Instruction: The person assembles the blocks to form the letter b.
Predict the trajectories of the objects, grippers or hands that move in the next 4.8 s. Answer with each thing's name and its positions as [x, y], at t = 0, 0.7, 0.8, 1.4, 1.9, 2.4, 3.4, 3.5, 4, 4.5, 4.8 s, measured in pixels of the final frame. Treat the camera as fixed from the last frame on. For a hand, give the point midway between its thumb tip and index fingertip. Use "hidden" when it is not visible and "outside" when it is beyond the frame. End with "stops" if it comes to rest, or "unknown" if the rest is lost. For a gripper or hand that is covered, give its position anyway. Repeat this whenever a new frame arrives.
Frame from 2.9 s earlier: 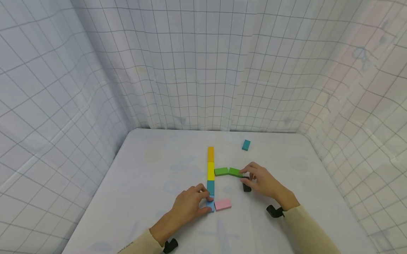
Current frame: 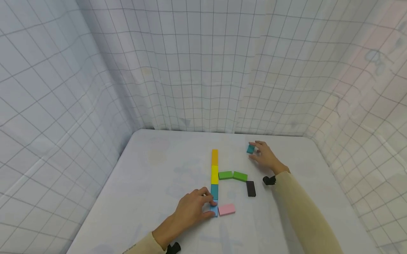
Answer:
teal rectangular block: [251, 149] [250, 151] [250, 151] [250, 156] [252, 158] [254, 160] [251, 165] [251, 166] [249, 170] [247, 176] [245, 182]
right hand: [242, 149] [243, 151] [243, 152] [244, 157] [244, 158] [246, 160] [244, 165] [244, 166] [242, 171] [240, 177] [238, 184]

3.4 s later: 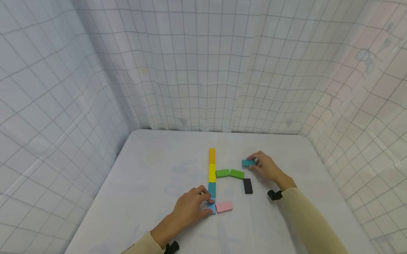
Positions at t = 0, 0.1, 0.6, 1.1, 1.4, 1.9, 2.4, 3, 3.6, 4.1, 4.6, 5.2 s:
teal rectangular block: [248, 163] [248, 164] [246, 168] [243, 174] [242, 180] [240, 190] [240, 198] stops
right hand: [241, 164] [241, 164] [239, 169] [237, 175] [235, 182] [234, 192] [233, 199] [232, 201] [232, 197] [233, 183] [232, 184] [239, 186]

